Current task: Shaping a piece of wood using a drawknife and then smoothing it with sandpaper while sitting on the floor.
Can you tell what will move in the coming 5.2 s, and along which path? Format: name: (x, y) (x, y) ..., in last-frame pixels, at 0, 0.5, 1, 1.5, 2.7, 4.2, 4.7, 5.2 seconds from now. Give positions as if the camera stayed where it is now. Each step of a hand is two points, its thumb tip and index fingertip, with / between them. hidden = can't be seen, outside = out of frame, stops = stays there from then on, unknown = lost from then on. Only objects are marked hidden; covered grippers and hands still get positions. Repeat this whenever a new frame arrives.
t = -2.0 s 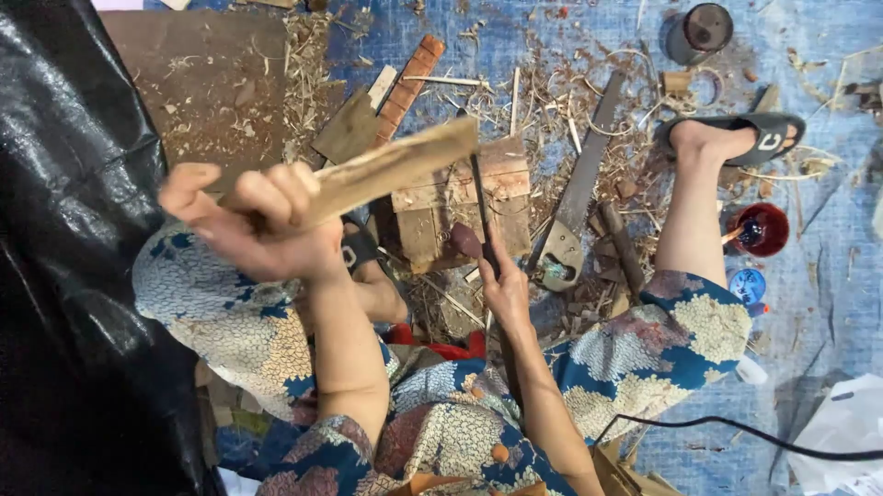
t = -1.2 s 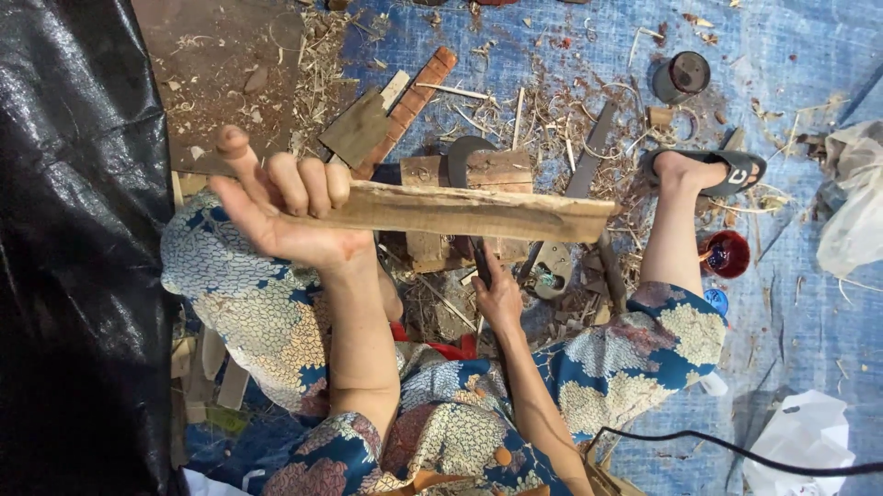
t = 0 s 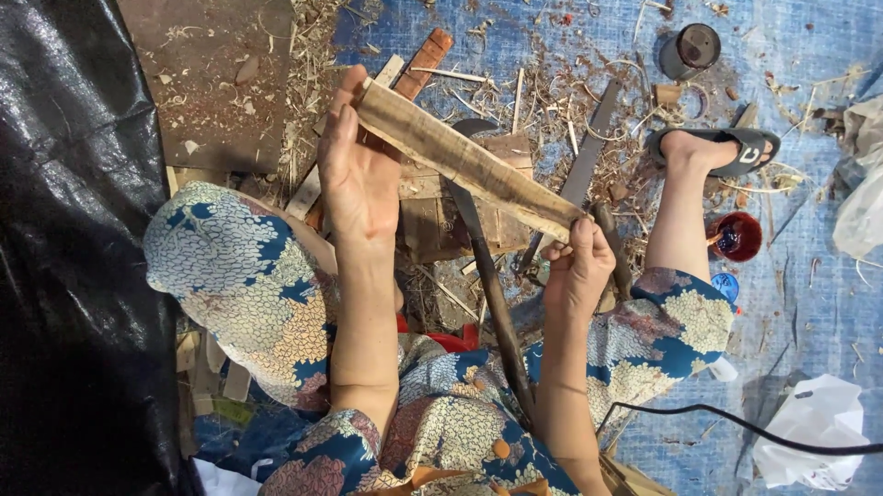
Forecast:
flat wooden slat: (469, 164) (468, 166) (457, 169) (382, 131) (435, 91) stops
long-handled hooked knife: (484, 262) (484, 262) (484, 262) (477, 249) (482, 248) (469, 239) (476, 242) (480, 236)
left hand: (350, 111)/(353, 72) (366, 113)/(365, 77) (362, 117)/(367, 102) (331, 108)/(330, 99) (414, 26)/(422, 43) (411, 26)/(420, 35) (409, 25)/(415, 35) (411, 27)/(411, 40)
right hand: (588, 223)/(576, 230) (578, 224)/(570, 215) (571, 219)/(550, 240) (459, 246)/(476, 199) (461, 242)/(461, 232) (455, 236)/(448, 227) (460, 238)/(455, 229) (463, 235)/(459, 225)

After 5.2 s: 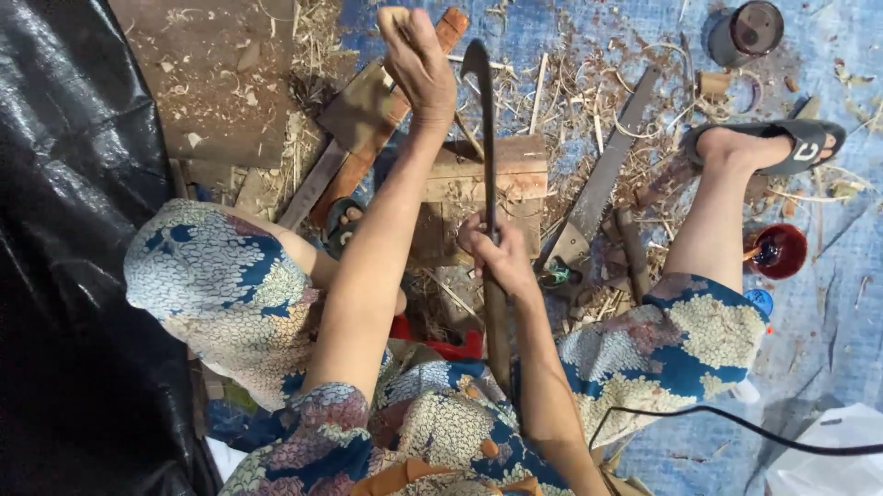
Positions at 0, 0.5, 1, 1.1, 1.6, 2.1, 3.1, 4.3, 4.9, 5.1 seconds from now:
flat wooden slat: (439, 90) (443, 103) (436, 130) (437, 130) (435, 137) stops
long-handled hooked knife: (493, 237) (520, 237) (487, 238) (488, 238) (465, 237) (471, 235) (480, 237) (473, 238) (470, 232) (463, 236)
left hand: (414, 18)/(418, 30) (417, 39)/(405, 51) (400, 78)/(411, 104) (395, 80)/(412, 107) (398, 96)/(409, 128) (398, 97)/(418, 129) (387, 106)/(413, 136) (412, 108)/(423, 118) (413, 100)/(424, 129) (408, 96)/(421, 120)
right hand: (472, 238)/(469, 227) (504, 236)/(501, 226) (468, 239)/(465, 234) (468, 246)/(465, 238) (452, 242)/(451, 234) (453, 242)/(451, 233) (460, 247)/(457, 237) (455, 244)/(453, 238) (456, 237)/(451, 233) (450, 242)/(446, 236)

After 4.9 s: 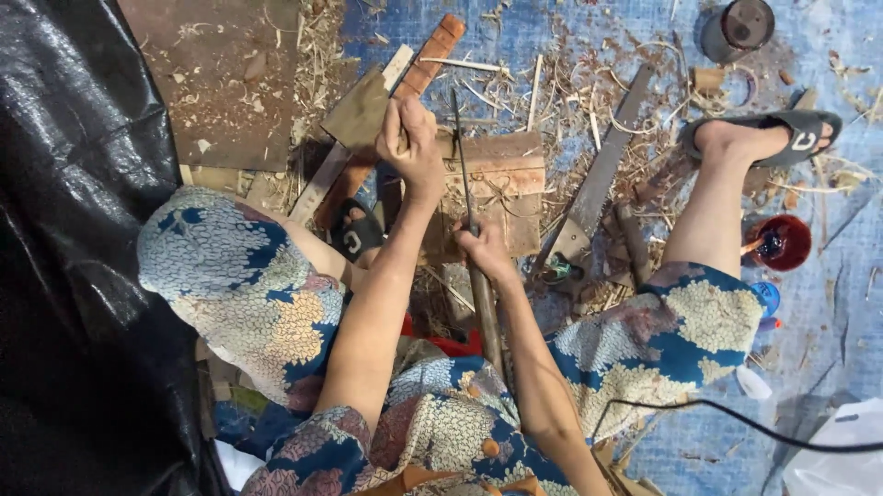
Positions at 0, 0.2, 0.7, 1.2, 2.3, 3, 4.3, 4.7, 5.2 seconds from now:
flat wooden slat: (436, 142) (433, 139) (436, 140) (432, 139) (428, 139) (409, 141) (409, 143) stops
long-handled hooked knife: (473, 231) (466, 234) (471, 233) (476, 233) (476, 236) (486, 232) (456, 239) (461, 234) (465, 235)
left hand: (412, 101)/(424, 129) (407, 97)/(421, 121) (411, 99)/(422, 117) (400, 101)/(413, 124) (390, 103)/(409, 127) (269, 108)/(327, 120) (368, 115)/(391, 135) (364, 114)/(384, 105) (370, 112)/(398, 136)
right hand: (459, 236)/(455, 232) (453, 241)/(449, 235) (457, 242)/(451, 238) (462, 235)/(456, 234) (466, 236)/(460, 233) (480, 223)/(468, 218) (451, 245)/(452, 239) stops

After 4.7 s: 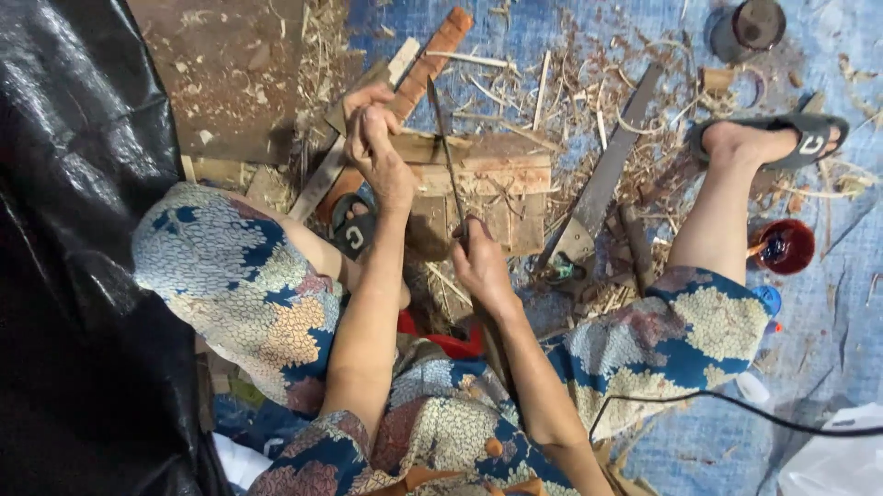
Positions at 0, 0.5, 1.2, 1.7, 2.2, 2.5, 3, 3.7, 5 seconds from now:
long-handled hooked knife: (464, 234) (468, 235) (453, 238) (465, 240) (470, 236) (479, 240) (471, 238) (468, 232) (508, 237)
left hand: (370, 112)/(390, 103) (376, 111)/(404, 135) (337, 113)/(373, 137) (350, 109)/(383, 133) (367, 110)/(399, 137) (365, 107)/(398, 133) (373, 107)/(406, 134) (374, 104)/(407, 129) (348, 107)/(385, 113)
right hand: (457, 246)/(460, 235) (457, 250)/(461, 240) (440, 246)/(444, 237) (452, 250)/(455, 239) (456, 241)/(460, 233) (459, 246)/(462, 236) (454, 243)/(458, 235) (458, 238)/(462, 232) (497, 237)/(496, 238)

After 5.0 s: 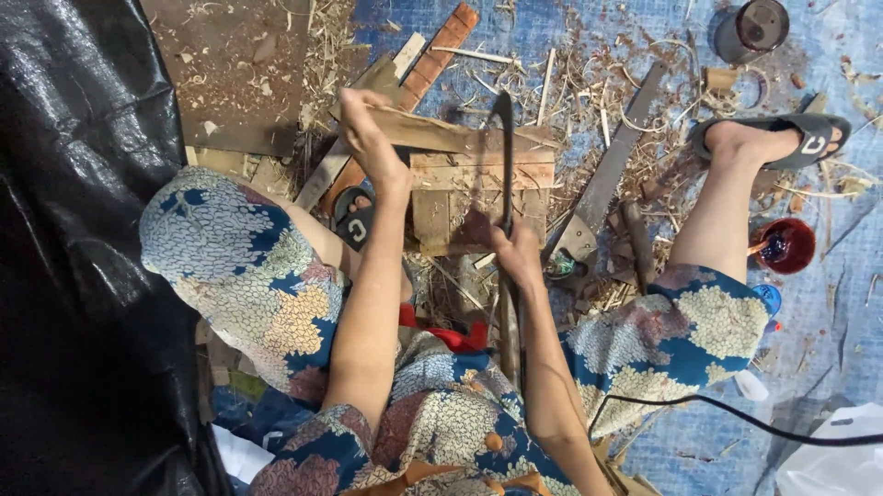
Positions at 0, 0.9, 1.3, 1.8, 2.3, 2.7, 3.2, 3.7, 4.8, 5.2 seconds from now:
flat wooden slat: (418, 131) (399, 144) (415, 128) (416, 117) (421, 110) (410, 104) (411, 96) (416, 95) (423, 97) (424, 91)
long-handled hooked knife: (506, 231) (514, 228) (512, 228) (508, 228) (466, 224) (475, 227) (465, 220) (481, 226) (470, 227) (472, 223)
left hand: (346, 99)/(383, 106) (271, 126)/(324, 120) (384, 86)/(403, 94) (356, 73)/(386, 95) (349, 46)/(378, 63) (336, 49)/(372, 65) (335, 28)/(368, 46) (346, 13)/(374, 20) (361, 9)/(387, 4) (365, 4)/outside
right hand: (495, 232)/(493, 232) (505, 220)/(502, 209) (501, 220)/(499, 207) (492, 225)/(495, 203) (460, 231)/(458, 209) (475, 224)/(476, 207) (462, 228)/(465, 212) (474, 236)/(476, 217) (461, 229)/(460, 217) (463, 225)/(461, 212)

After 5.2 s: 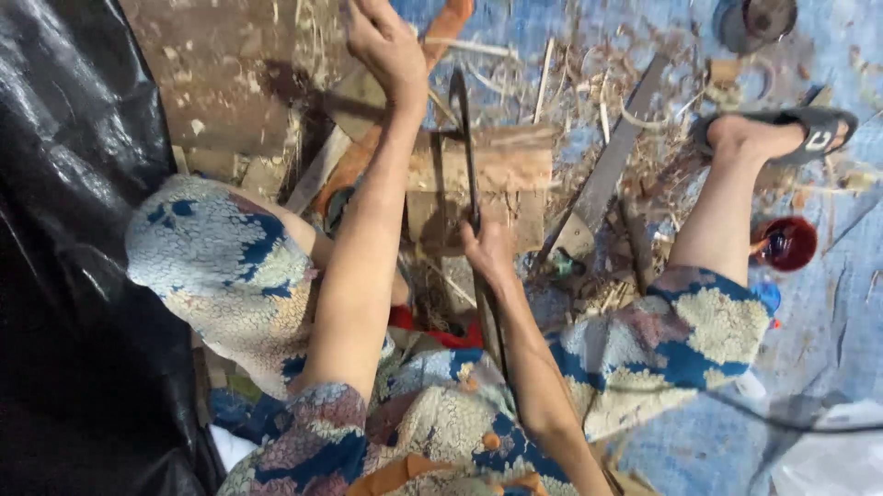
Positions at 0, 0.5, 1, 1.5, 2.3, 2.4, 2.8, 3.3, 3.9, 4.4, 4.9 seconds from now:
flat wooden slat: (428, 90) (433, 88) (434, 89) (437, 89) (423, 80) (406, 77) (409, 87) (394, 82) (407, 85) (408, 95) (433, 86)
left hand: outside outside outside outside outside/(377, 1) outside/(355, 2) outside/(328, 16) (223, 7)/(310, 33) (358, 33)/(390, 25) (334, 50)/(382, 36) (409, 37)/(425, 40)
right hand: (466, 225)/(465, 212) (469, 222)/(468, 214) (472, 227)/(470, 219) (471, 229)/(467, 220) (477, 220)/(479, 208) (475, 217)/(469, 209) (480, 215)/(471, 205) (482, 214)/(473, 204) (480, 215)/(474, 205) stops

